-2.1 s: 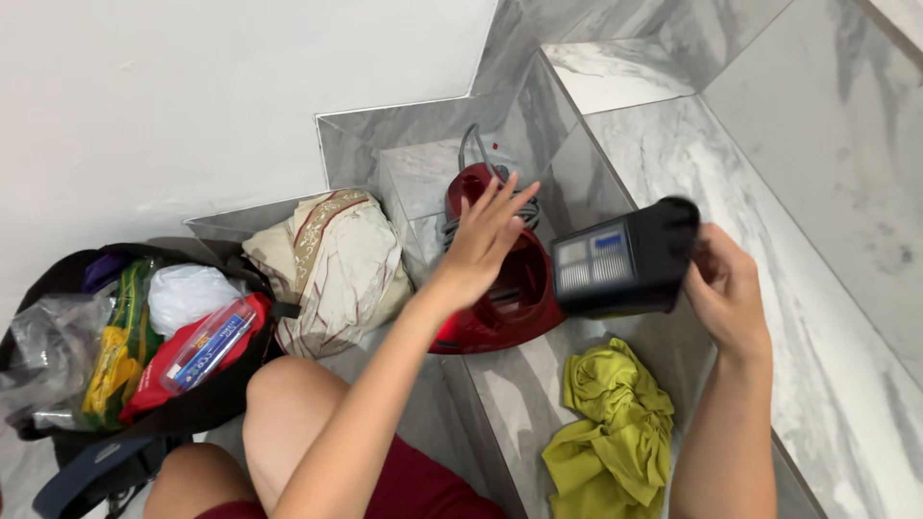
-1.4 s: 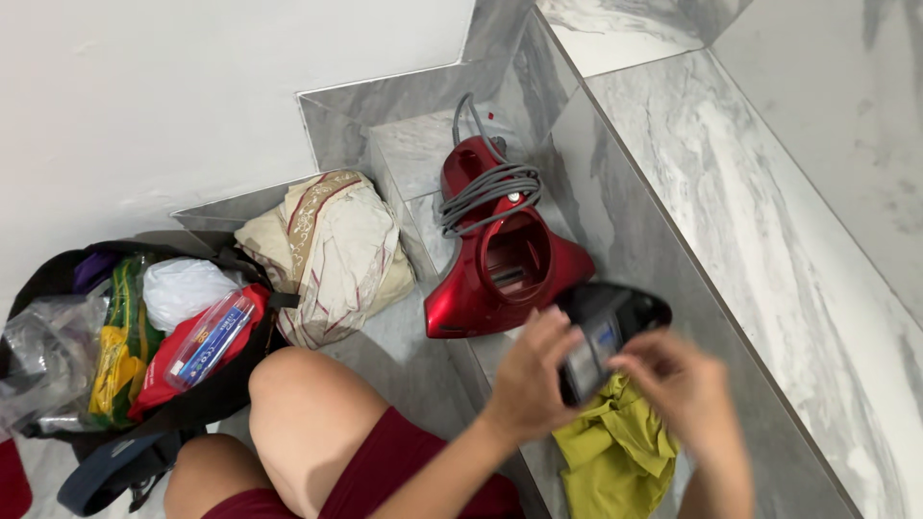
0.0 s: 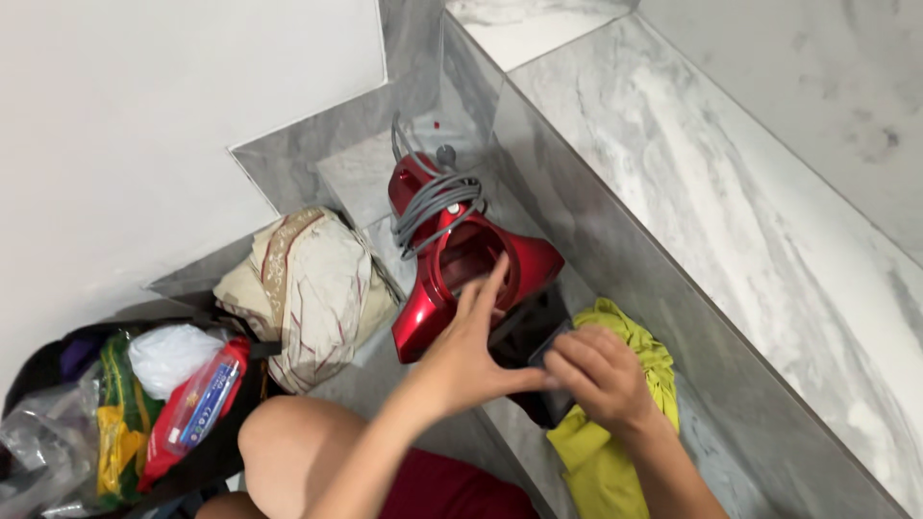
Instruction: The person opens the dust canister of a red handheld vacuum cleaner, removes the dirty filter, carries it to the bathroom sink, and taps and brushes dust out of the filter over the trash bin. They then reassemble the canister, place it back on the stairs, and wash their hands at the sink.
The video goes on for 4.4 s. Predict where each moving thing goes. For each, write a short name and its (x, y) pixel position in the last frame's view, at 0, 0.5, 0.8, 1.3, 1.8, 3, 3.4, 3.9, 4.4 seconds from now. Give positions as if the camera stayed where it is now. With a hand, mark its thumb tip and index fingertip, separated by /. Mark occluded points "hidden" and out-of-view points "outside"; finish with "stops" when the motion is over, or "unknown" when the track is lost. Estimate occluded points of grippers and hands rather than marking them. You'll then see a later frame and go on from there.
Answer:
black dust canister: (534, 353) (513, 316) (506, 296) (523, 331) (541, 371) (491, 382) outside outside hidden
square dusty filter: (552, 360) (546, 331) (541, 334) (550, 330) hidden (621, 296) (258, 337) outside hidden
left hand: (547, 382)/(498, 263) (508, 350)/(468, 212) (524, 360)/(485, 215) (544, 392)/(516, 247) (554, 441)/(562, 295) (499, 439)/(423, 328) outside unknown
right hand: (557, 374)/(552, 353) (562, 329)/(566, 306) (549, 333)/(553, 315) (555, 340)/(560, 353) (593, 384)/(593, 402) (666, 295)/(659, 314) (292, 286)/(272, 308) outside unknown

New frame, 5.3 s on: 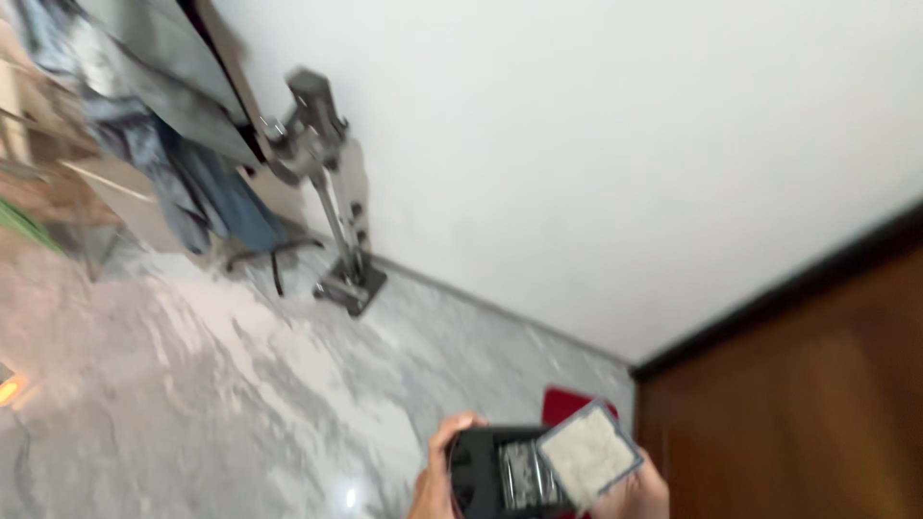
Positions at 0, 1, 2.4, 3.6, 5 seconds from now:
black dust canister: (505, 473) (153, 364) outside outside outside
square dusty filter: (588, 454) (165, 286) outside outside outside
left hand: (493, 485)/(459, 419) (105, 376)/(141, 351) outside outside outside
right hand: (629, 441)/(588, 418) (172, 253)/(149, 265) outside outside outside

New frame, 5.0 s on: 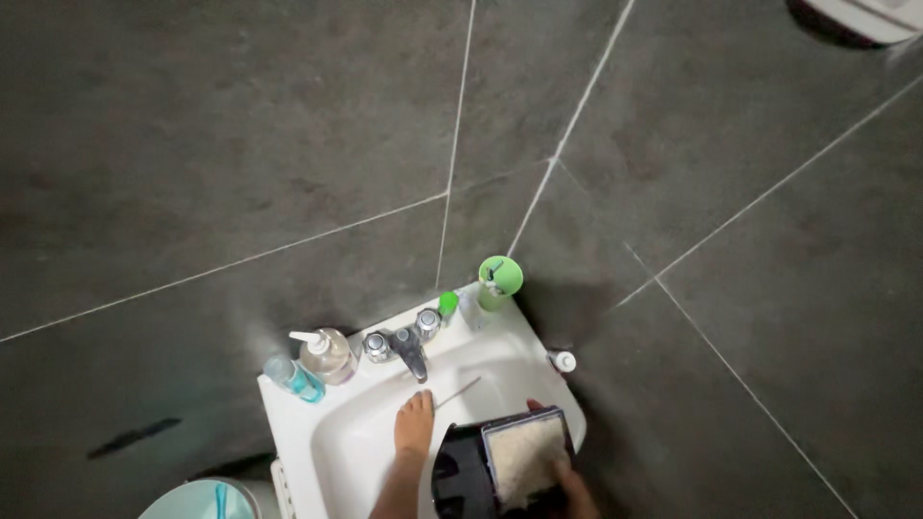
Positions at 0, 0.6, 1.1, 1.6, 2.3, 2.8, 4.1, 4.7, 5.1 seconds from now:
black dust canister: (476, 469) (570, 473) (565, 486) (463, 477) (416, 477) (406, 453) (487, 477) (476, 482) (501, 511)
square dusty filter: (528, 457) (611, 463) (607, 480) (502, 446) (457, 421) (524, 378) (495, 344) (501, 351) (540, 391)
left hand: (429, 407)/(427, 388) (436, 397)/(451, 372) (398, 318)/(401, 305) outside/(420, 436) (455, 508)/(359, 460) (442, 473)/(357, 462) (514, 516)/(437, 454) outside/(428, 458) outside/(453, 472)
right hand: (568, 445)/(540, 400) (648, 464)/(609, 430) (643, 481)/(592, 450) (530, 442)/(496, 410) (492, 410)/(481, 401) (552, 378)/(535, 374) (521, 363)/(521, 364) (531, 372)/(530, 367) (577, 415)/(570, 406)

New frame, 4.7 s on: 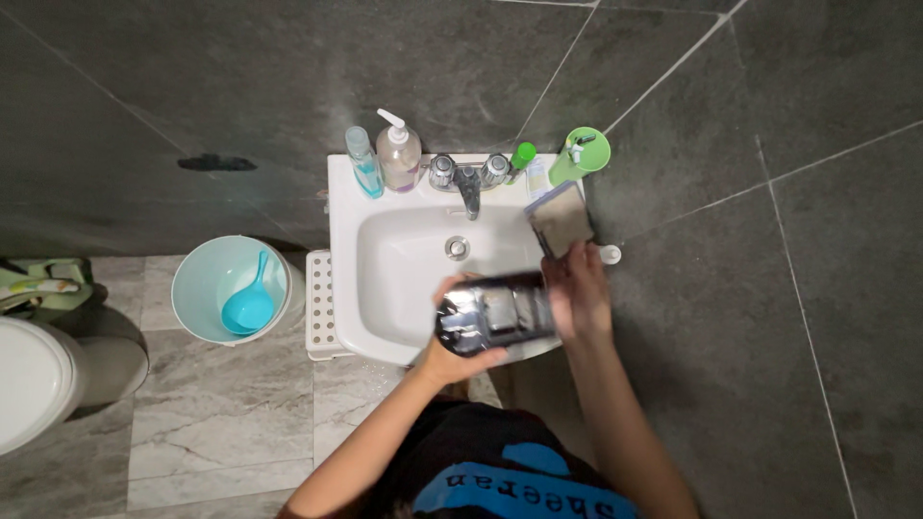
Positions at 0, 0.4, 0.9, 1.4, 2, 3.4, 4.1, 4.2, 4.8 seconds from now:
black dust canister: (495, 313) (510, 340) (554, 372) (550, 402) (486, 438) outside outside outside outside
square dusty filter: (560, 221) (586, 264) (652, 288) (639, 284) (585, 343) outside outside outside outside
left hand: (505, 355)/(460, 278) (513, 387)/(480, 295) (549, 428)/(536, 313) (559, 462)/(521, 354) (500, 489)/(449, 389) outside outside outside outside
right hand: (581, 249)/(581, 245) (612, 296)/(608, 287) (671, 334)/(672, 328) (663, 313)/(644, 311) (628, 368)/(602, 349) outside outside outside outside

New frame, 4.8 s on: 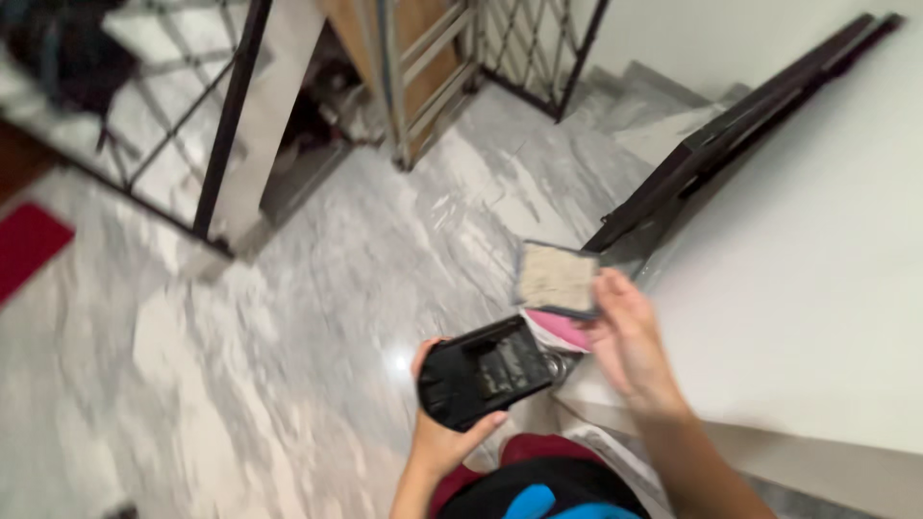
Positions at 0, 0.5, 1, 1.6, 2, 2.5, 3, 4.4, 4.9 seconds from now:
black dust canister: (483, 373) (584, 245) (686, 235) (649, 219) (608, 158) (564, 166) (552, 178) (524, 260) (545, 299)
square dusty filter: (557, 280) (786, 292) (788, 246) (726, 218) (656, 266) (554, 314) (537, 314) (590, 354) (594, 351)
black metal safety gate: (721, 151) (721, 151) (721, 151) (721, 151) (703, 109) (637, 155) stops
left hand: (505, 415)/(436, 340) (571, 278)/(571, 205) (669, 253)/(686, 197) (628, 230)/(662, 191) (588, 168)/(620, 133) (546, 168)/(581, 148) (533, 178)/(570, 159) (510, 267)/(546, 247) (553, 282)/(544, 297)
right hand: (604, 284)/(592, 275) (833, 324)/(818, 311) (812, 278)/(798, 269) (721, 238)/(719, 237) (638, 278)/(638, 277) (538, 319)/(541, 326) (523, 317)/(523, 322) (578, 364)/(579, 367) (582, 355)/(600, 366)

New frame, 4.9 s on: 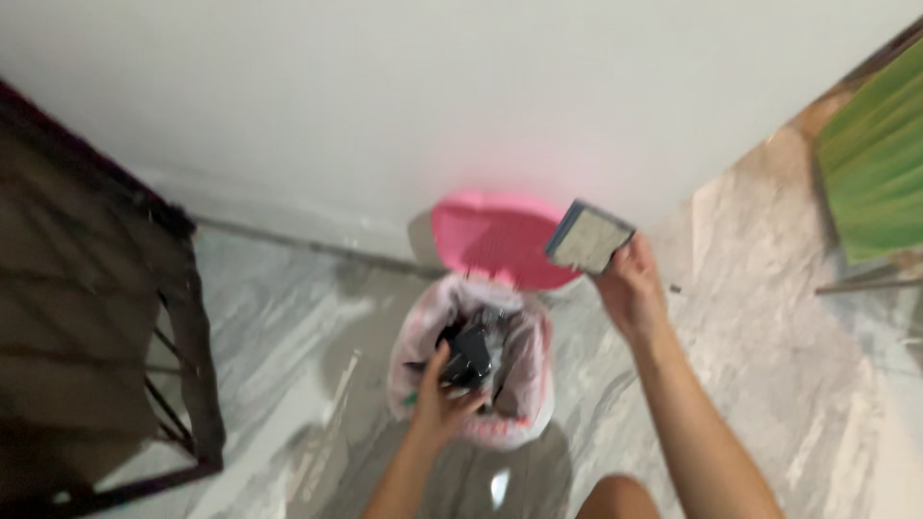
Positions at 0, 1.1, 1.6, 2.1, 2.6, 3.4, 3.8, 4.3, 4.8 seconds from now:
black dust canister: (466, 355) (493, 406) (498, 413) (508, 355) (499, 343) (457, 345) (455, 362) (496, 337) (502, 331)
square dusty filter: (590, 239) (534, 306) (554, 314) (590, 312) (561, 312) (577, 314) (569, 319) (596, 308) (588, 312)
left hand: (441, 354)/(454, 357) (514, 448)/(462, 398) (491, 403)/(524, 403) (513, 383)/(541, 383) (512, 378)/(537, 368) (464, 376)/(439, 330) (471, 399)/(407, 352) (476, 334)/(501, 350) (471, 321)/(523, 348)
right hand: (622, 253)/(609, 223) (553, 319)/(561, 306) (570, 330)/(580, 317) (606, 332)/(618, 322) (573, 329)/(586, 319) (593, 333)/(603, 319) (588, 336)/(596, 323) (611, 328)/(622, 317) (606, 330)/(618, 320)

